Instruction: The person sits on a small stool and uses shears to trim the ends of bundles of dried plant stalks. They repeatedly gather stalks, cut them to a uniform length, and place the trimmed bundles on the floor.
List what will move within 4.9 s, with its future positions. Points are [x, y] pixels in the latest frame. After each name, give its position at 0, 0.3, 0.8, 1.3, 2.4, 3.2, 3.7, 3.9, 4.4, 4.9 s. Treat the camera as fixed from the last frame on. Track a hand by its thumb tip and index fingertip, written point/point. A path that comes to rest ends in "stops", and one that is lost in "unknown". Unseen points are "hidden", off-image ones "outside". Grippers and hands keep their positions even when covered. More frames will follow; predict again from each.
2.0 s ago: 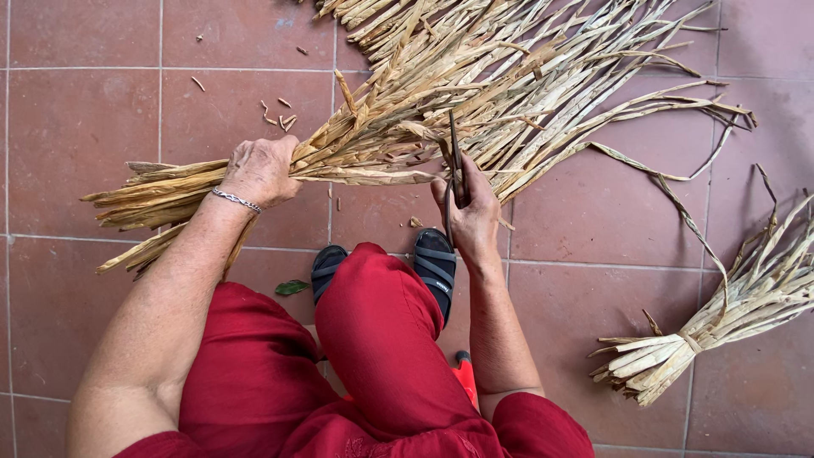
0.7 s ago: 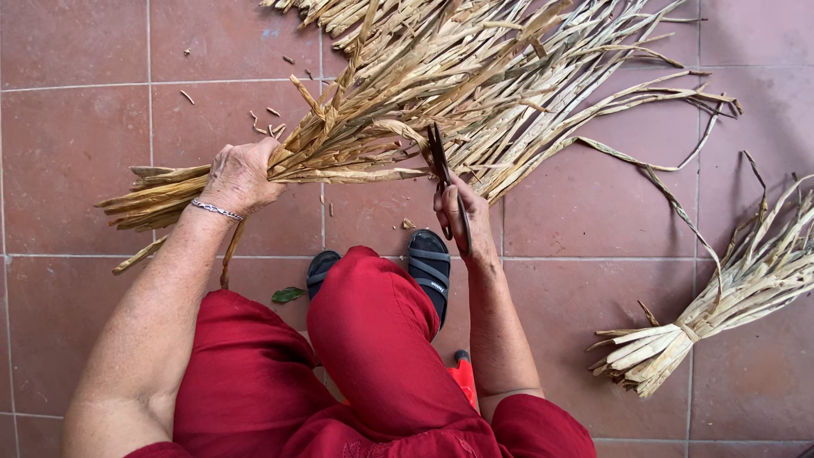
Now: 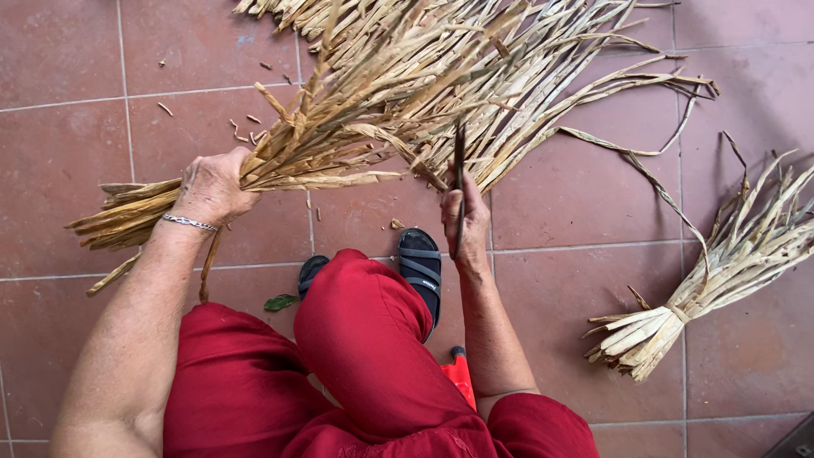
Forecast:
loose bunch of golden dried stalks: [270, 163] [265, 163] [263, 163] [261, 165] [260, 174] [245, 167] [250, 173] [240, 172] [237, 173] [230, 146]
dark metal shears: [459, 182] [478, 172] [481, 177] [483, 169] [506, 168] [172, 329] [384, 164] [376, 166] [399, 166] [482, 190]
left hand: [260, 184]/[251, 163] [252, 192]/[245, 166] [249, 194]/[241, 167] [251, 192]/[238, 168] [247, 205]/[252, 176] [270, 161]/[267, 151] [262, 181]/[257, 166] [260, 175]/[254, 160] [256, 175]/[254, 157] [239, 177]/[230, 152]
right hand: [452, 189]/[455, 163] [486, 172]/[474, 150] [487, 178]/[468, 161] [504, 163]/[470, 154] [533, 160]/[490, 154] [200, 344]/[124, 327] [355, 190]/[385, 131] [358, 191]/[383, 131] [387, 170]/[396, 132] [503, 193]/[480, 156]

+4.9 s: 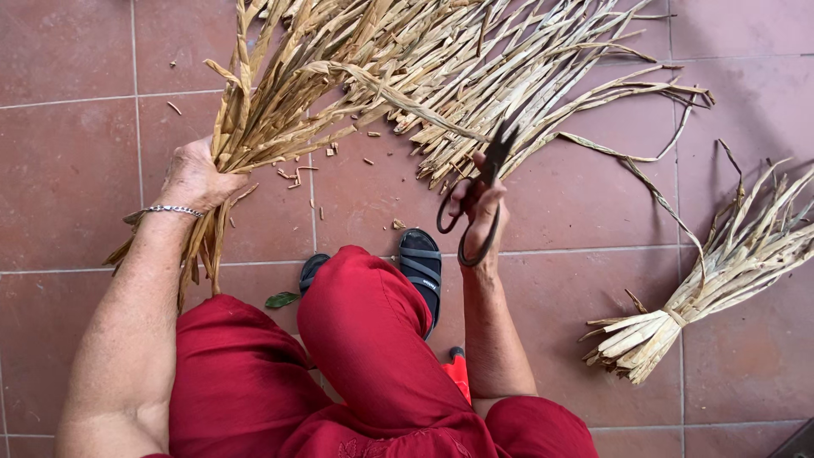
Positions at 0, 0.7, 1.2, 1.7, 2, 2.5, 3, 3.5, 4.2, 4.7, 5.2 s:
loose bunch of golden dried stalks: [239, 142] [243, 143] [238, 142] [230, 139] [227, 139] [229, 137] [232, 155] [235, 161] stops
dark metal shears: [483, 188] [488, 178] [491, 184] [480, 186] [478, 186] [491, 186] [478, 175] [478, 176] [495, 167] [503, 165] [522, 173]
left hand: [247, 172]/[239, 149] [231, 166]/[215, 150] [227, 162]/[208, 153] [221, 153]/[199, 149] [221, 148]/[196, 149] [221, 154]/[198, 150] [226, 180]/[214, 155] [230, 188]/[221, 159] [231, 194]/[223, 163] [224, 178]/[216, 165] [223, 175]/[213, 163]
right hand: [503, 190]/[482, 156] [465, 171]/[494, 147] [478, 171]/[485, 161] [461, 179]/[481, 160] [460, 176]/[477, 157] [484, 170]/[479, 169] [469, 165]/[475, 143] [461, 172]/[480, 140] [492, 162]/[480, 148] [500, 148]/[486, 148] [527, 160]/[504, 151]

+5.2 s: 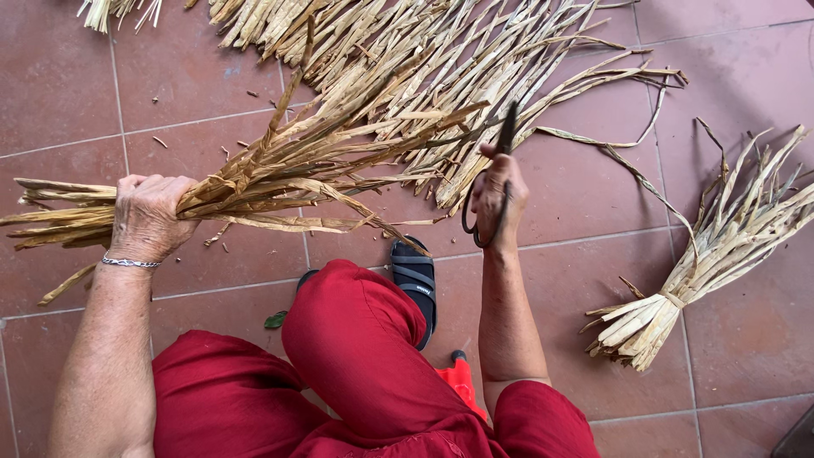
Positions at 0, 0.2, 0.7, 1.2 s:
dark metal shears: [496, 172] [493, 180] [446, 183] [459, 189]
left hand: [207, 203]/[197, 192] [203, 194]/[191, 194] [199, 183]/[195, 188] [202, 186]/[200, 188]
right hand: [498, 159]/[477, 152] [498, 174]/[477, 151] [425, 182]/[445, 153] [444, 184]/[445, 170]

